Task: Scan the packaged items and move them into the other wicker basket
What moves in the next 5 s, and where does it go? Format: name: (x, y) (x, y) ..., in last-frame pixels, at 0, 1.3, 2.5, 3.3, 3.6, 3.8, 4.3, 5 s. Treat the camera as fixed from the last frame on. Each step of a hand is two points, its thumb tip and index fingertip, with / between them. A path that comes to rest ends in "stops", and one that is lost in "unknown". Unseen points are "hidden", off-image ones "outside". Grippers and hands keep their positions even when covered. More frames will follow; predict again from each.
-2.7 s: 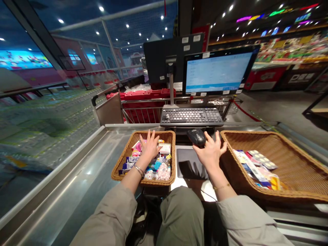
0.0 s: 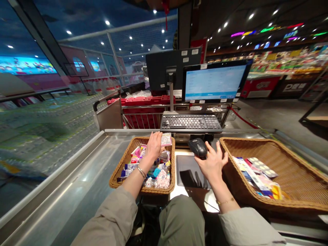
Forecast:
black handheld barcode scanner: (198, 148) (201, 150) (206, 148) (270, 153) (300, 159) (308, 162) (286, 154) (218, 143)
flat pink and green packet: (166, 139) (186, 136) (188, 136) (225, 142) (242, 147) (245, 156) (248, 161) (248, 161)
left hand: (163, 146)/(163, 133) (183, 143)/(183, 130) (185, 143)/(186, 129) (222, 148)/(225, 132) (237, 151)/(243, 137) (244, 151)/(247, 139) (225, 152)/(224, 137) (174, 149)/(171, 138)
right hand: (196, 153)/(198, 154) (201, 157)/(202, 156) (205, 155)/(206, 153) (260, 157)/(276, 149) (287, 164)/(307, 158) (295, 166)/(314, 161) (274, 159)/(286, 155) (214, 149)/(217, 144)

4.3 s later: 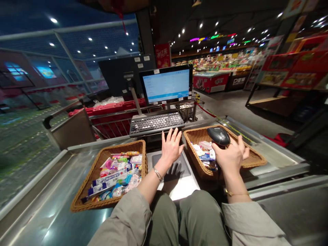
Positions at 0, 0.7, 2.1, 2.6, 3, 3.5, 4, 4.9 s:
black handheld barcode scanner: (219, 136) (176, 138) (170, 143) (170, 144) (170, 144) (169, 144) (167, 146) (166, 148)
small white wrapped candy pack: hidden hidden hidden (124, 160) (129, 157) (137, 146) (149, 142) (151, 141)
left hand: (184, 144)/(181, 132) (143, 153)/(139, 142) (121, 155)/(120, 154) (123, 164)/(121, 161) (123, 158)/(125, 156) (131, 151)/(132, 145) (144, 147)/(144, 140) unknown
right hand: (212, 142)/(220, 136) (173, 144)/(177, 139) (168, 149)/(171, 147) (167, 150)/(171, 148) (168, 149)/(171, 148) (168, 150)/(172, 150) (168, 152)/(170, 150) (167, 155)/(168, 153)

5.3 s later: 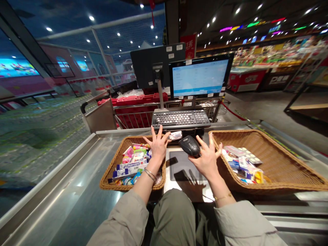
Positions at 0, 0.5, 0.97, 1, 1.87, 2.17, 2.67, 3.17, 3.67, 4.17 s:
black handheld barcode scanner: (190, 146) (189, 146) (197, 143) (198, 143) (281, 152) (295, 157) (263, 146) (216, 138) (190, 140) (190, 141)
small white wrapped candy pack: (175, 135) (175, 135) (178, 133) (179, 133) (224, 142) (232, 151) (223, 150) stops
left hand: (170, 140)/(170, 133) (169, 140)/(170, 133) (172, 138)/(173, 130) (173, 138)/(174, 130) (217, 143)/(223, 137) (237, 150)/(241, 139) (212, 149)/(211, 136) (176, 146)/(174, 136) (148, 149)/(147, 145) (150, 160)/(150, 157)
right hand: (190, 153)/(191, 152) (190, 153)/(191, 153) (196, 151)/(198, 149) (197, 151)/(199, 149) (267, 156)/(292, 148) (280, 160)/(307, 153) (252, 151)/(263, 146) (211, 145)/(218, 136) (188, 146)/(191, 143) (188, 148)/(191, 147)

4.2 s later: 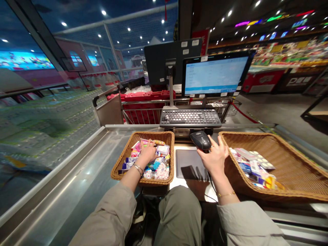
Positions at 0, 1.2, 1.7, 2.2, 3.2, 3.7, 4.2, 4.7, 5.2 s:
black handheld barcode scanner: (200, 140) (203, 141) (202, 141) (202, 142) (200, 143) (196, 145) stops
long white and blue candy stick: (134, 159) (151, 143) (146, 150) (156, 150) (168, 135) (180, 133) stops
left hand: (158, 156)/(157, 153) (160, 139)/(156, 138) (150, 149)/(147, 142) (158, 152)/(156, 151) (165, 138)/(165, 134) (176, 137)/(174, 132) (177, 137)/(176, 132) stops
right hand: (198, 147)/(200, 146) (200, 148)/(203, 146) (199, 147)/(202, 147) (199, 148)/(202, 147) (200, 150)/(202, 149) (198, 152)/(199, 152) stops

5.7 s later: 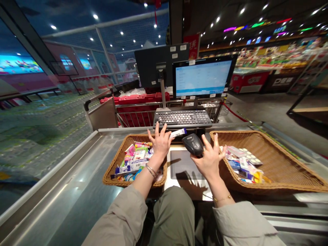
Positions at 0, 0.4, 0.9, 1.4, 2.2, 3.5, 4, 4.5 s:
black handheld barcode scanner: (193, 144) (211, 143) (256, 148) (286, 157) (236, 141) (191, 143) stops
long white and blue candy stick: (176, 134) (190, 133) (222, 144) (230, 157) stops
long white and blue candy stick: (134, 164) (134, 164) (134, 164) (134, 164) (134, 164) (134, 164) (136, 159) (139, 144)
left hand: (173, 137)/(172, 133) (185, 137)/(184, 132) (212, 142)/(213, 139) (226, 146)/(237, 138) (194, 146)/(193, 135) (148, 163)/(148, 163) (149, 160)/(150, 161) (144, 143)/(142, 145)
right hand: (193, 152)/(195, 151) (208, 150)/(212, 147) (246, 152)/(267, 144) (272, 159)/(299, 153) (228, 146)/(242, 138) (188, 149)/(192, 150) stops

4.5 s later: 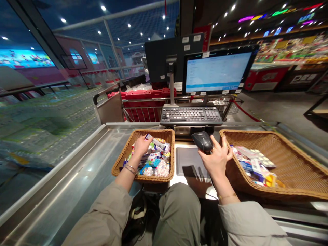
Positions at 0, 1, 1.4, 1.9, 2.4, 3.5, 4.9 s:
long white and blue candy stick: (146, 139) (156, 149) (156, 147) (161, 136) (175, 134) (181, 133) (187, 131)
left hand: (151, 138)/(149, 140) (159, 152)/(158, 150) (158, 148)/(157, 148) (158, 138)/(158, 138) (172, 136)/(171, 134) (178, 137)/(177, 134) (183, 135)/(182, 132)
right hand: (200, 147)/(203, 150) (201, 148)/(204, 146) (202, 148)/(205, 147) (201, 149)/(204, 149) (199, 151)/(201, 150) (198, 152)/(199, 150) (207, 151)/(209, 148)

